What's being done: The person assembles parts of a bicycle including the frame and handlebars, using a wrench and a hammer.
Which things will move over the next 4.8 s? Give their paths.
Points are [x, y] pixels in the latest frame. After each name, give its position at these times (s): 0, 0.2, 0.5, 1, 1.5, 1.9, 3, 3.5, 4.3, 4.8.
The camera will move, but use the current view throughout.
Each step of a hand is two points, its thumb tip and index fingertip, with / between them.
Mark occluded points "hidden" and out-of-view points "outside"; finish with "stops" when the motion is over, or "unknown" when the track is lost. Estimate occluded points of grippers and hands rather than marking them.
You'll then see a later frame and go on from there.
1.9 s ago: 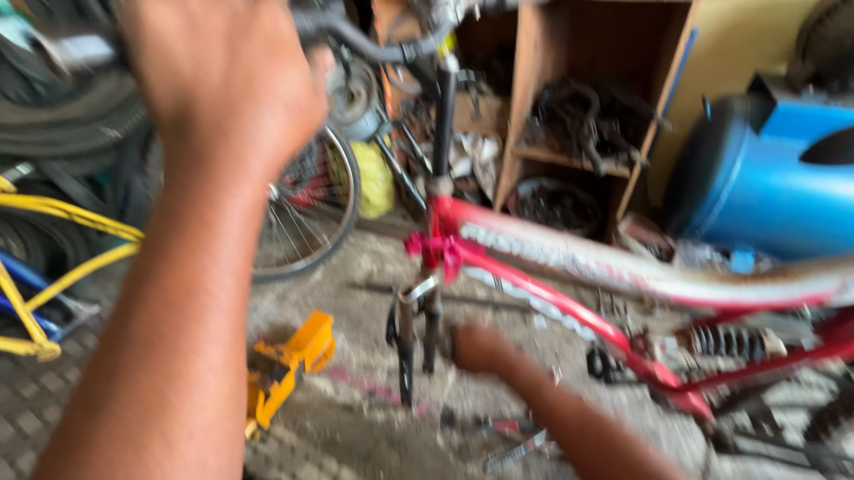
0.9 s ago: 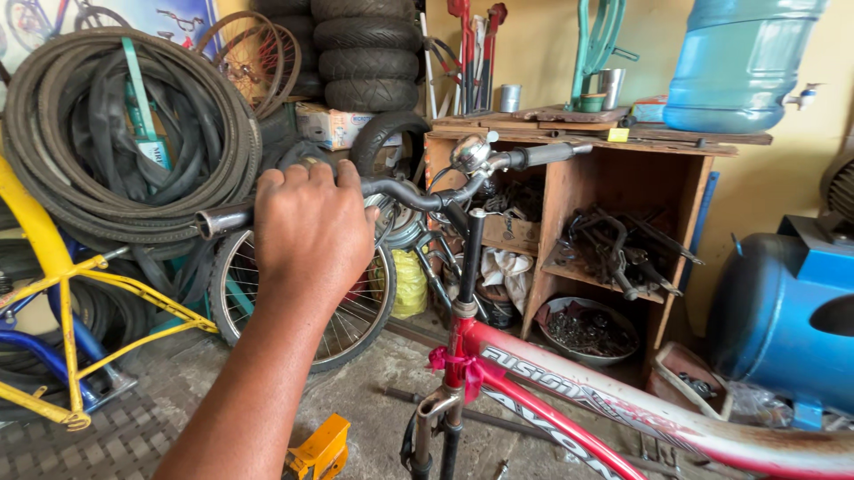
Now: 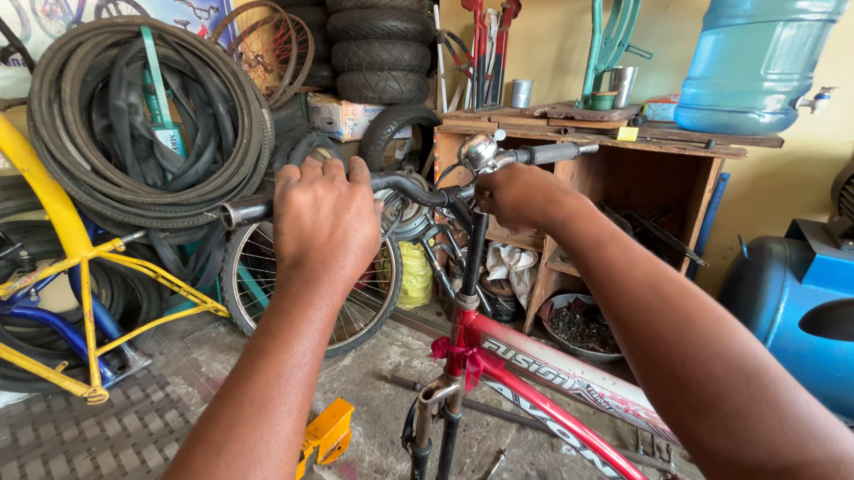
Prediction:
red and white bicycle frame with black handlebar: [534, 360] [532, 359] [536, 362] [533, 364] [530, 360] [516, 358] hidden hidden [533, 347] [531, 356]
hammer with metal handle: outside outside outside outside outside outside outside outside [539, 244] [531, 112]
left hand: [380, 206]/[346, 184] [377, 204]/[346, 182] [378, 204]/[346, 184] [377, 203]/[346, 186] [366, 195]/[350, 186] [383, 202]/[351, 174] unknown
right hand: [487, 206]/[482, 201] [486, 210]/[489, 197] [480, 208]/[485, 198] [477, 221]/[478, 217] [465, 282]/[463, 279] [449, 298]/[462, 297] [464, 387]/[468, 345] outside [546, 265]/[553, 243] [542, 156]/[536, 115]

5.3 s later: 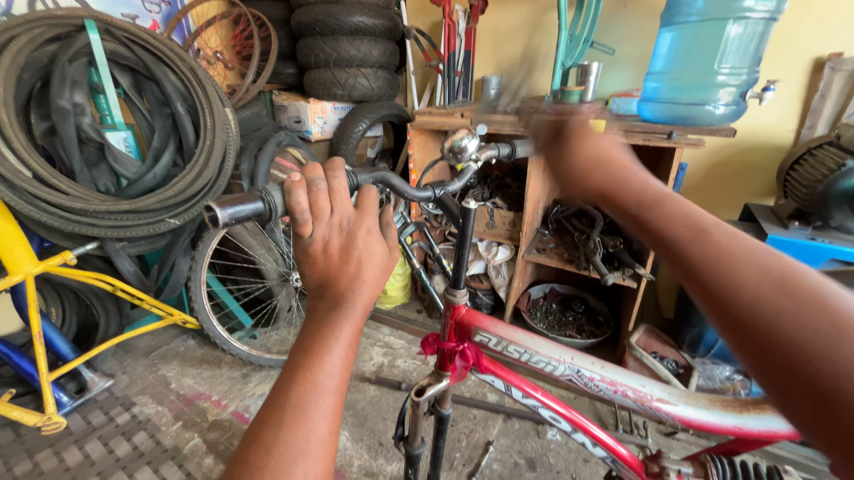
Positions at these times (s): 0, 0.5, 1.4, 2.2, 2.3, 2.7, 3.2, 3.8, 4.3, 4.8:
hammer with metal handle: [527, 113] [516, 173] [517, 152] [544, 83] [530, 118] [513, 142] [508, 157] [546, 107] [499, 174] [529, 136]
right hand: [514, 131]/[520, 100] [515, 188]/[497, 152] [527, 170]/[522, 137] [538, 128]/[537, 89] [529, 154]/[525, 117] [535, 171]/[498, 164] [515, 178]/[498, 138] [527, 136]/[537, 130] [512, 183]/[493, 145] [527, 149]/[532, 108]

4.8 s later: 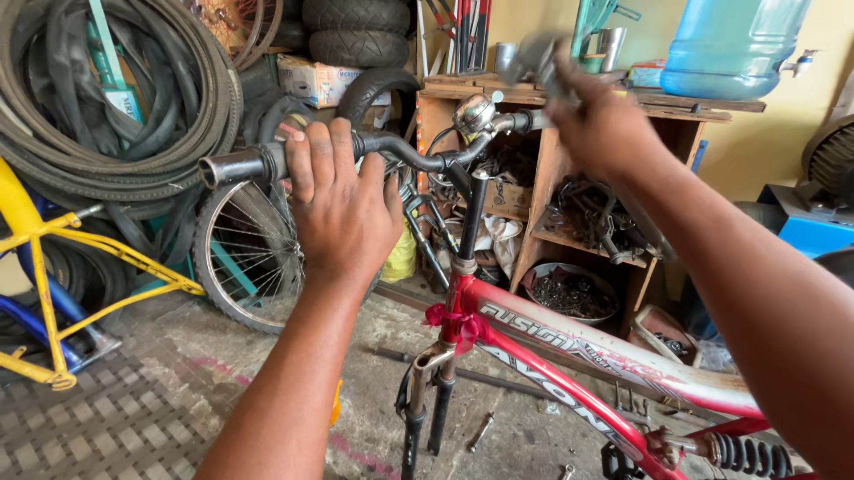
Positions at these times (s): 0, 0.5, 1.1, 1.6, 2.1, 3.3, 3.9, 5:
red and white bicycle frame with black handlebar: [531, 320] [505, 326] [533, 311] [526, 315] [548, 325] [513, 316] [497, 278] [593, 272]
hammer with metal handle: [563, 91] [532, 347] hidden hidden hidden hidden outside outside
left hand: [395, 181]/[365, 168] [394, 182]/[363, 167] [385, 171]/[371, 159] [385, 175]/[363, 168] [371, 178]/[350, 172] [390, 163]/[361, 138] [371, 192]/[354, 172] [396, 298]/[282, 223]
right hand: [555, 113]/[563, 67] [498, 318]/[490, 287] outside [501, 252]/[501, 247] [478, 164]/[477, 159] [491, 292]/[508, 294] [522, 155]/[537, 116] [545, 181]/[512, 138]

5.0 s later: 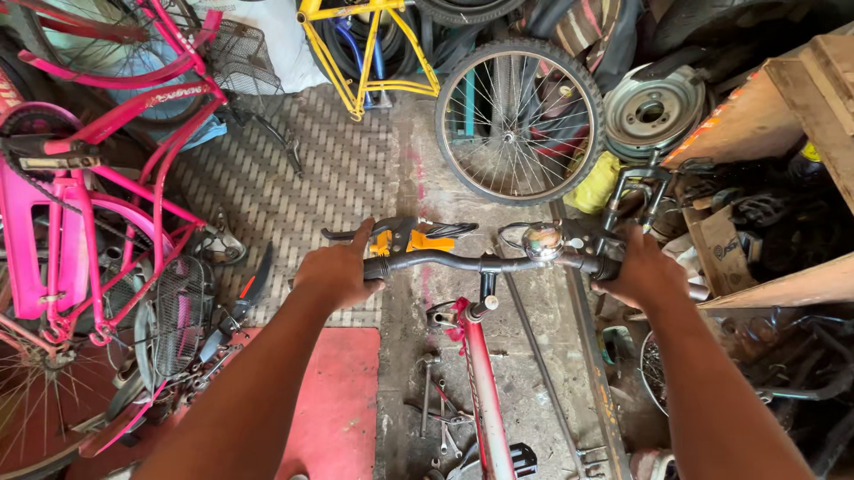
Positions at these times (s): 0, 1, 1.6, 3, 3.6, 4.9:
red and white bicycle frame with black handlebar: [480, 367] [435, 353] [467, 292] [539, 284] [580, 398] [553, 456]
left hand: [380, 291]/[370, 216] [364, 231]/[369, 199] [430, 142]/[457, 126] [557, 202]/[607, 220] [578, 275]/[628, 301] [528, 347]/[519, 355]
right hand: [595, 286]/[621, 232] [511, 232]/[535, 167] [492, 222]/[527, 193] [516, 204]/[502, 225] [541, 295]/[522, 320] [546, 305]/[524, 323]

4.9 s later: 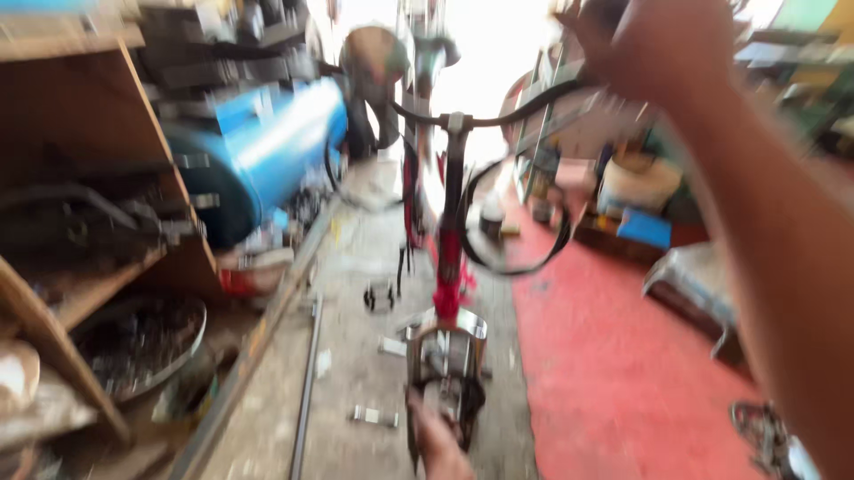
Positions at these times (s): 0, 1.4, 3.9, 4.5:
red and white bicycle frame with black handlebar: [447, 247] [455, 261] [459, 295] [462, 297]
left hand: [423, 368]/[431, 380] [443, 389]/[448, 400] [494, 463]/[487, 437] [503, 462]/[492, 435]
right hand: [560, 44]/[594, 41] [587, 149]/[568, 127] unknown

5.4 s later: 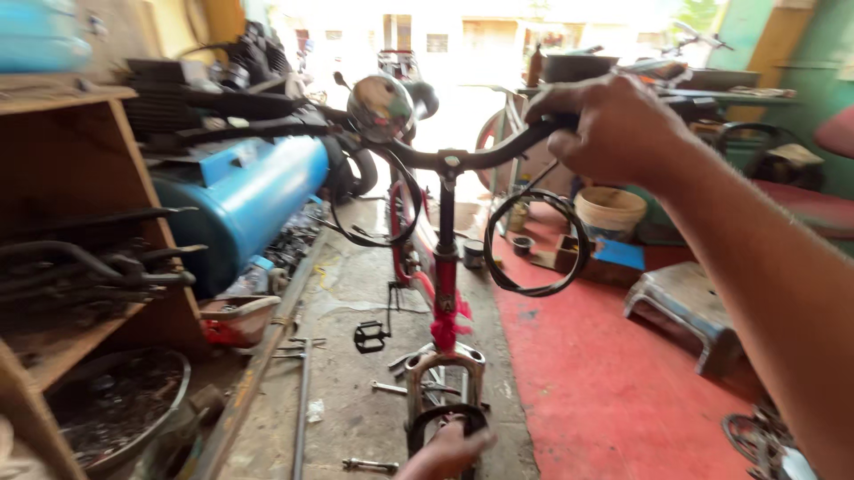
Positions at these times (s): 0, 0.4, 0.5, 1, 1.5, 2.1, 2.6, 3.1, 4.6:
red and white bicycle frame with black handlebar: [440, 273] [465, 237] [467, 240] [486, 247] [464, 22] [483, 94] [590, 307] [614, 422] [437, 199]
left hand: [490, 426]/[478, 413] [412, 95]/[396, 73] [419, 78]/[390, 31] [445, 47]/[377, 25] outside/[341, 31] outside/[278, 164] [235, 220]/outside unknown
right hand: [555, 141]/[531, 113] [567, 123]/[552, 97] [569, 121]/[551, 98] [586, 117]/[579, 123] [580, 104]/[596, 104] [695, 168]/[680, 170] outside outside [690, 276]/[665, 305]

